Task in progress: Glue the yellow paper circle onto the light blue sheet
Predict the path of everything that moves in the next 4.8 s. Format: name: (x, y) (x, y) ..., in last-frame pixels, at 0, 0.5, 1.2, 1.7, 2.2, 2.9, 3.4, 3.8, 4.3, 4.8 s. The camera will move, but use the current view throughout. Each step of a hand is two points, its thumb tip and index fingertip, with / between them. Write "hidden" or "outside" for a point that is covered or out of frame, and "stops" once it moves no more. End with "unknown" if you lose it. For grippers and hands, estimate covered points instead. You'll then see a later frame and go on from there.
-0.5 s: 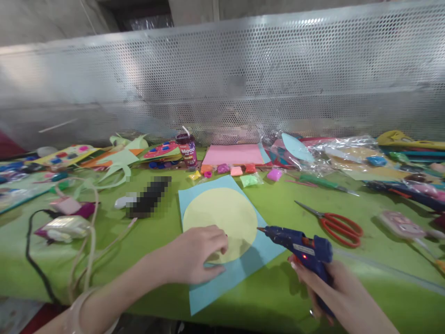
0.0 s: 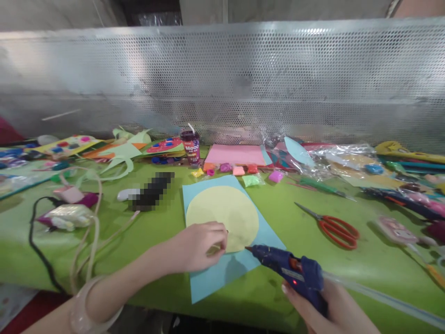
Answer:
dark blue hot glue gun: (280, 260) (257, 272) (269, 273) (278, 274) hidden hidden (294, 273) (297, 281) (293, 283) (320, 213)
left hand: (220, 249)/(223, 255) (223, 246)/(223, 250) (223, 245)/(224, 250) (223, 246)/(223, 252) (222, 250)/(223, 256) (234, 233)/(244, 231) (241, 232)/(247, 232) (241, 242)/(245, 246) (237, 243)/(245, 248) (247, 245)/(246, 249)

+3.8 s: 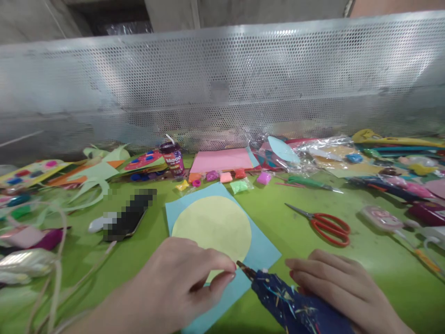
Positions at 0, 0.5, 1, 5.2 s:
dark blue hot glue gun: (292, 306) (290, 310) (307, 216) hidden
left hand: (227, 269)/(232, 272) (222, 271)/(231, 276) (236, 267)/(236, 271) (13, 218)/(11, 238)
right hand: (322, 318)/(292, 281) (323, 320)/(292, 281) (295, 232)/(284, 228) unknown

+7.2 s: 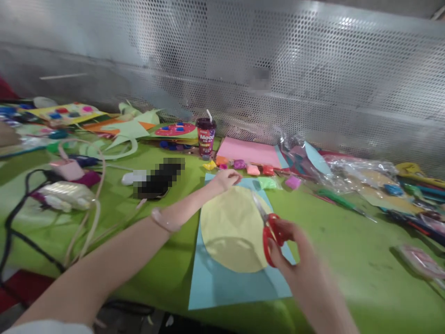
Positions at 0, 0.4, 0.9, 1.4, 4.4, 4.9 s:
red-handled scissors: (270, 227) (224, 230) (232, 230) (249, 232) hidden hidden
left hand: (238, 176)/(243, 179) (238, 187)/(245, 184) stops
right hand: (273, 234)/(273, 221) (252, 243)/(250, 231) (255, 249)/(257, 237) (265, 250)/(268, 239) unknown

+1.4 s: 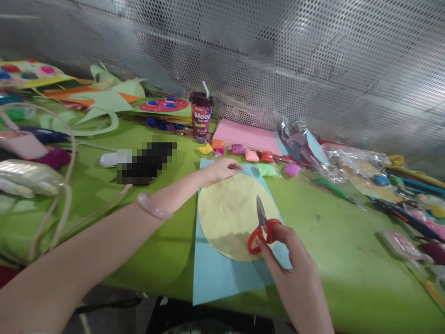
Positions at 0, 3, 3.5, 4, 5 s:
red-handled scissors: (264, 230) hidden hidden (359, 260) (358, 244)

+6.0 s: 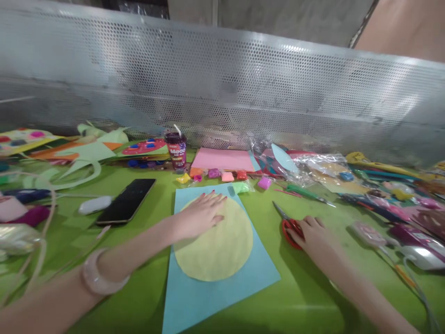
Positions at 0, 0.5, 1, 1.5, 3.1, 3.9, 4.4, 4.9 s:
red-handled scissors: (289, 225) (218, 241) (215, 210) (209, 194) (221, 183) (225, 186) (233, 186) (240, 181)
left hand: (225, 217)/(227, 199) (213, 200)/(219, 194) (212, 200)/(220, 193) (203, 197)/(211, 181) (199, 177)/(197, 175) (177, 167)/(175, 169) unknown
right hand: (293, 226)/(294, 229) (238, 251)/(224, 245) (227, 216)/(218, 217) (220, 201)/(214, 203) (243, 194)/(234, 190) (233, 194)/(235, 189) (235, 191)/(238, 187) (239, 185)/(242, 182)

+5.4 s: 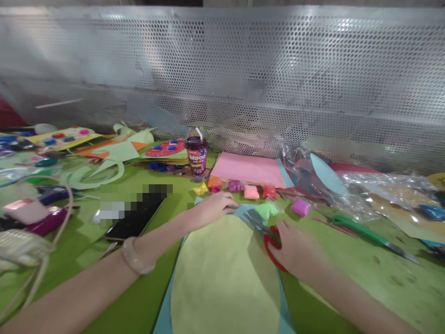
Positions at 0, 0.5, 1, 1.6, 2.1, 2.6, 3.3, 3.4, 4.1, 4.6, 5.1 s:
red-handled scissors: (270, 239) (288, 251) (281, 251) (278, 250) (276, 245) (282, 221) (326, 212) (330, 210) (336, 210) (319, 216) (322, 214)
left hand: (236, 211)/(240, 211) (239, 228)/(240, 232) (240, 223)/(240, 227) (243, 218)/(242, 221) (244, 215)/(243, 218) (241, 204)/(238, 204) unknown
right hand: (271, 235)/(276, 238) (293, 259)/(299, 259) (286, 255)/(288, 254) (285, 254)/(286, 255) (282, 251)/(284, 249) (285, 225)/(288, 223) (324, 213)/(325, 206) (326, 213)/(329, 208) (334, 208)/(335, 197) (316, 217)/(317, 208) (321, 215)/(321, 205)

